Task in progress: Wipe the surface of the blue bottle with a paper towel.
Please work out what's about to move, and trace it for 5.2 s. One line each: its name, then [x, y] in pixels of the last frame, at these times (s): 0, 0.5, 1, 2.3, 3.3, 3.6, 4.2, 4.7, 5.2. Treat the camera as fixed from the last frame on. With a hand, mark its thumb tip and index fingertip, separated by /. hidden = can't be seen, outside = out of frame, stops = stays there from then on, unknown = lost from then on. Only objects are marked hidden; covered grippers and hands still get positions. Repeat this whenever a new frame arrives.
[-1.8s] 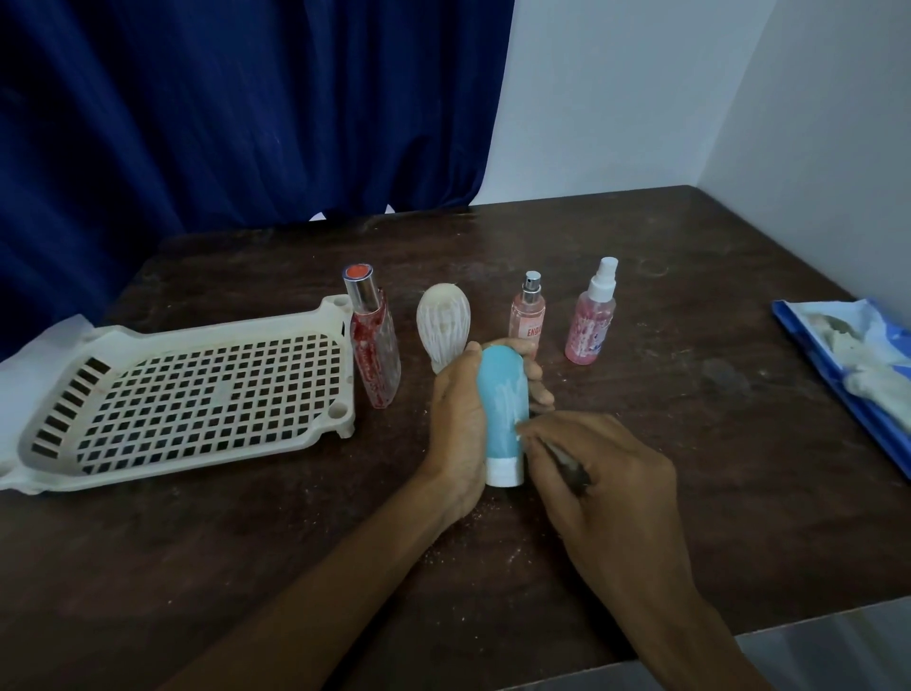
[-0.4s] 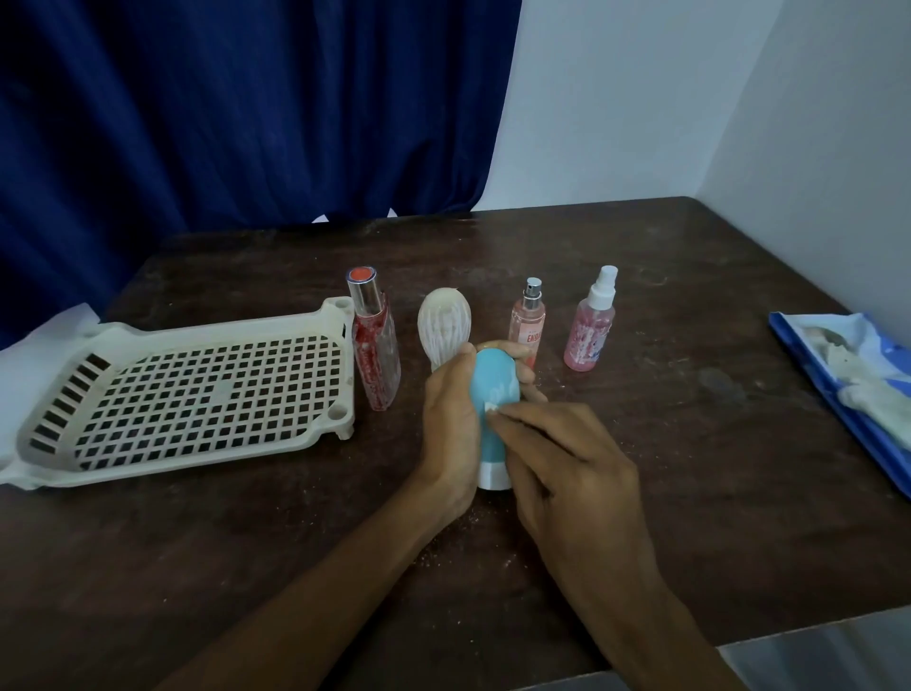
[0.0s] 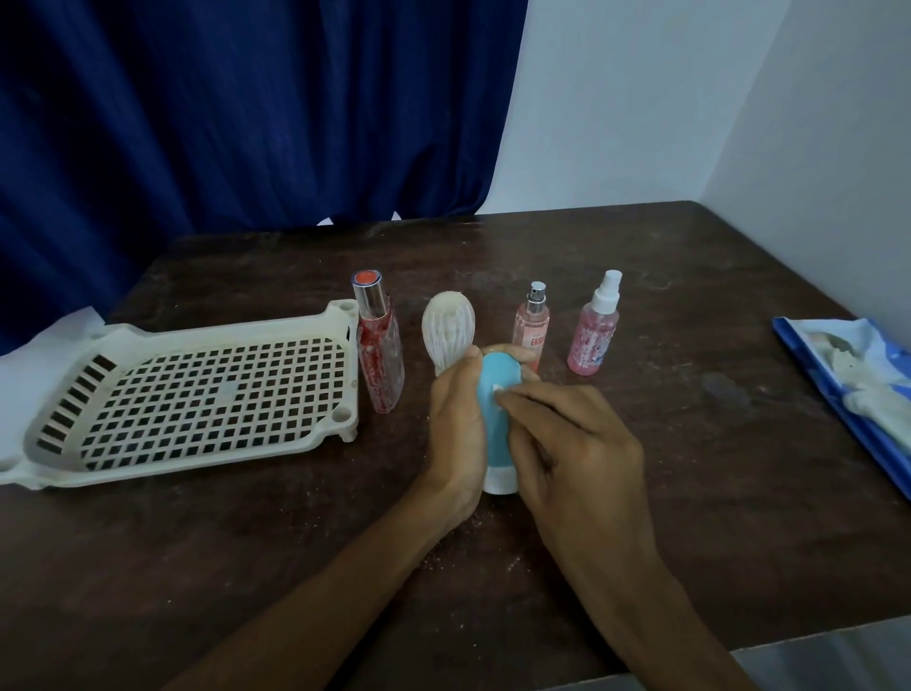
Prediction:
small white paper towel: [498, 389] [491, 384] [485, 391] [519, 426] [507, 408] [514, 414] [502, 394] [497, 397] [497, 401]
right hand: [522, 415]/[511, 392] [514, 416]/[500, 389] [509, 420]/[493, 396] [548, 442]/[529, 418] [531, 425]/[517, 402] [540, 429]/[526, 405] [528, 416]/[515, 392] [525, 421]/[509, 398] [524, 425]/[509, 402]

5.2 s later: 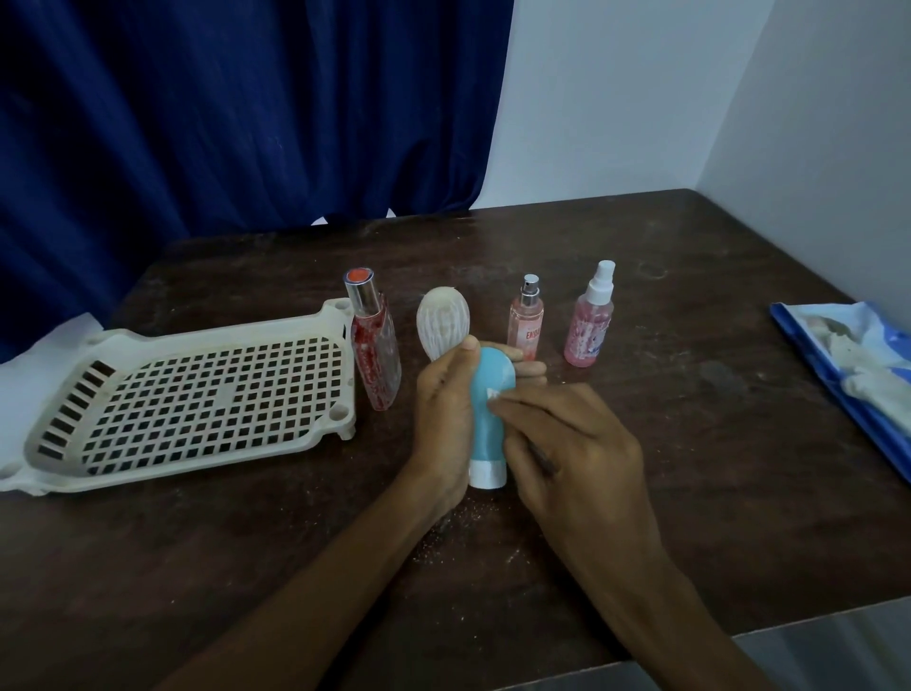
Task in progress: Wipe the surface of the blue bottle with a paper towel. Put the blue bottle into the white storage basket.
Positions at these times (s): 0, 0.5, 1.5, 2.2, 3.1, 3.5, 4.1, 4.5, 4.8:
blue squeeze bottle: [488, 416] [492, 415] [490, 418] [485, 408] [136, 330] [101, 351] [61, 377] [39, 391] [64, 391]
small white paper towel: [492, 395] [498, 391] [505, 366] [503, 375] [506, 449] [504, 450] [501, 451] [499, 451] [508, 443]
left hand: [472, 338]/[518, 361] [474, 338]/[522, 362] [474, 339]/[503, 363] [460, 334]/[507, 355] [184, 287]/[147, 257] unknown
right hand: [520, 418]/[504, 395] [525, 414]/[509, 390] [532, 382]/[517, 362] [529, 387]/[515, 364] [523, 447]/[504, 429] unknown

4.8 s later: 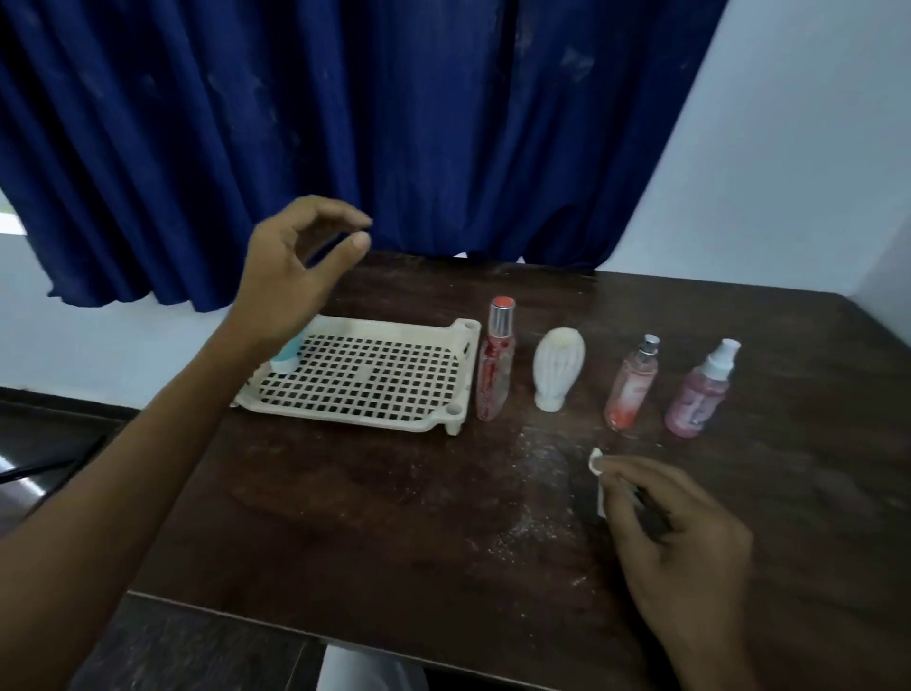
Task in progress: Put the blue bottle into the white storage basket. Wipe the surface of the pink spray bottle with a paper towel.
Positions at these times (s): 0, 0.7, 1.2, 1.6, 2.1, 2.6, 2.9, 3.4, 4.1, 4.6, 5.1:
pink spray bottle with white cap: [700, 393] [700, 393] [710, 400] [609, 446] [593, 448] stops
small white paper towel: [598, 474] [755, 483] [773, 485] [752, 484] [631, 463] [629, 465] [626, 459] [618, 431] [634, 478] [644, 491] [644, 494]
left hand: [364, 241]/[367, 226] [732, 349]/[747, 311] [741, 355]/[746, 345] [642, 390]/[638, 370] [614, 385]/[617, 383] [606, 375]/[617, 393] [601, 374]/[618, 381] [599, 379]/[629, 379] [599, 380]/[626, 383] stops
right hand: [616, 483]/[602, 462] [773, 474]/[780, 451] [796, 479]/[801, 454] [775, 478]/[774, 453] [632, 472]/[623, 448] [637, 474]/[632, 449] [635, 473]/[632, 449] [633, 449]/[629, 425] [623, 468]/[617, 448] [632, 482]/[627, 459] [635, 490]/[629, 475]

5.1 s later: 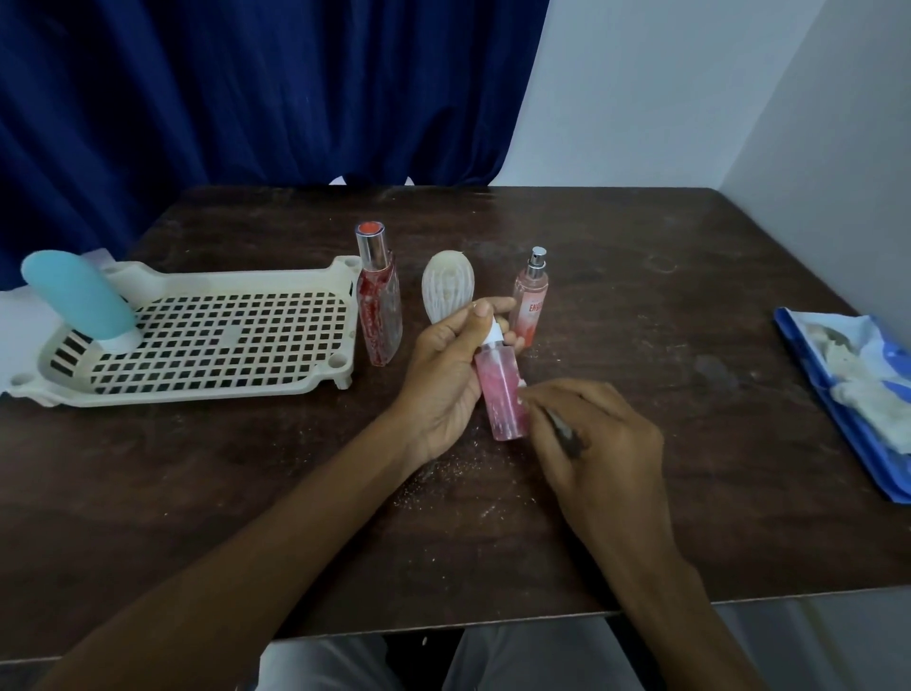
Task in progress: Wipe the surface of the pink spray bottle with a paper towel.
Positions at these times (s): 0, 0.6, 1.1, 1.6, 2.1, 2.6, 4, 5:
small white paper towel: [544, 415] [544, 420] [514, 405] [497, 381] [499, 403] [500, 426] [495, 388] [490, 380]
right hand: [535, 412]/[528, 398] [532, 415]/[522, 400] [524, 430]/[518, 409] [514, 390]/[503, 373] [518, 398]/[505, 389] [520, 425]/[505, 414] [513, 389]/[505, 380] [507, 397]/[498, 381]

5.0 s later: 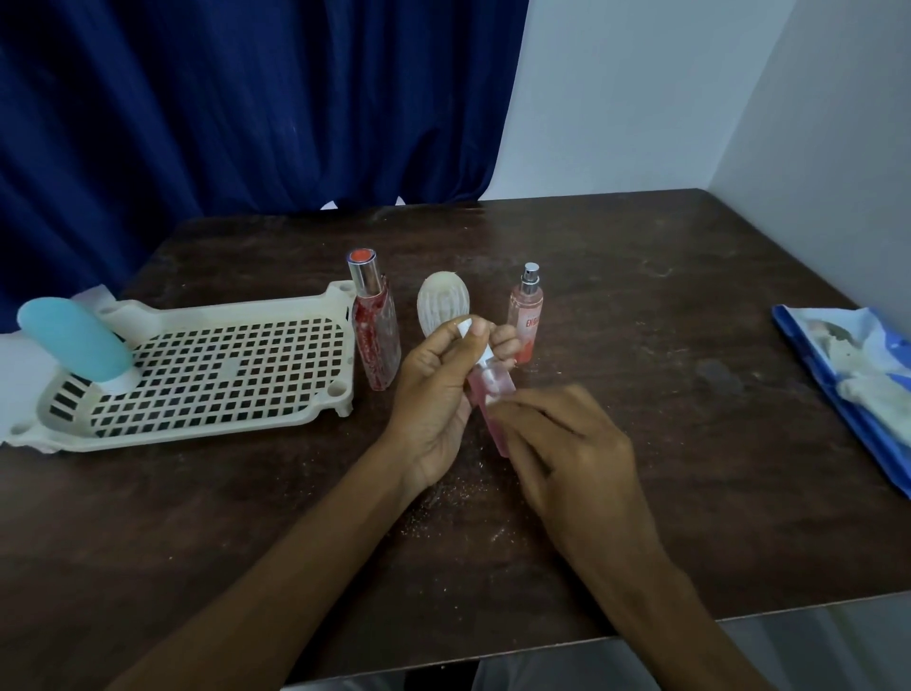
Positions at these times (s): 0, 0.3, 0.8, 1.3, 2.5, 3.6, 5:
small white paper towel: [491, 400] [497, 392] [505, 379] [514, 367] [502, 403] hidden [540, 466]
right hand: [510, 416]/[499, 401] [502, 390]/[494, 375] [496, 386]/[486, 380] [529, 374]/[517, 362] [524, 410]/[515, 392] [519, 424]/[515, 415] [534, 452]/[527, 439]

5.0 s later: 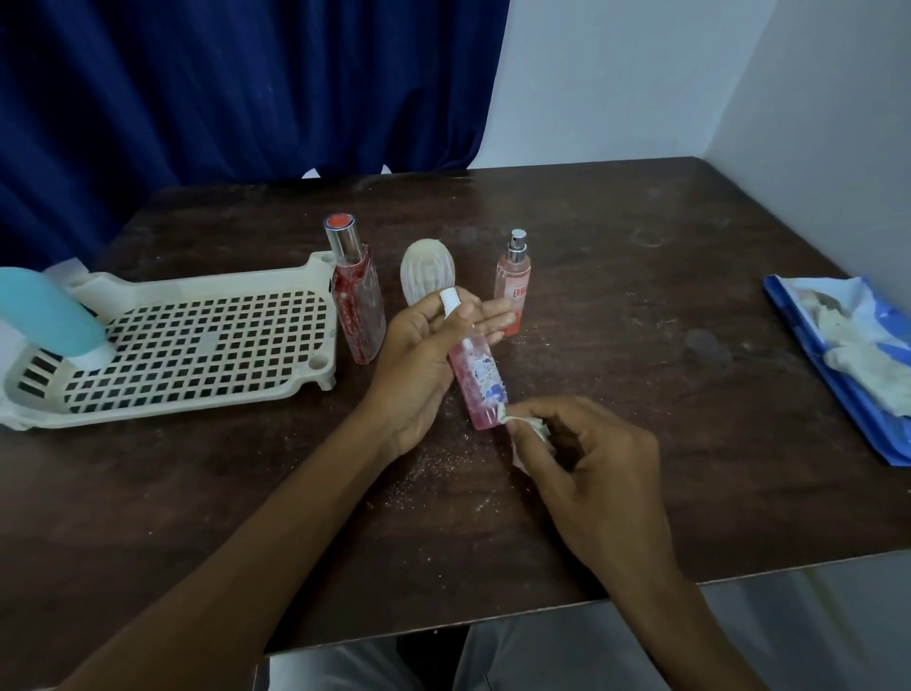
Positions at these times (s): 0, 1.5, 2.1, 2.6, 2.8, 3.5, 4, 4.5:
small white paper towel: [525, 436] [512, 383] [498, 337] [498, 337] [473, 366] [486, 401] [487, 390] [484, 359]
left hand: [471, 308]/[489, 306] [481, 313]/[500, 310] [482, 312]/[502, 311] [486, 312]/[507, 308] [482, 309]/[507, 302] [470, 306]/[500, 307] [469, 304]/[501, 300] [474, 306]/[508, 304]
right hand: [519, 423]/[512, 410] [518, 381]/[507, 368] [516, 342]/[506, 325] [519, 342]/[508, 329] [499, 364]/[486, 356] [511, 405]/[498, 394] [509, 396]/[498, 379] [507, 363]/[497, 345]

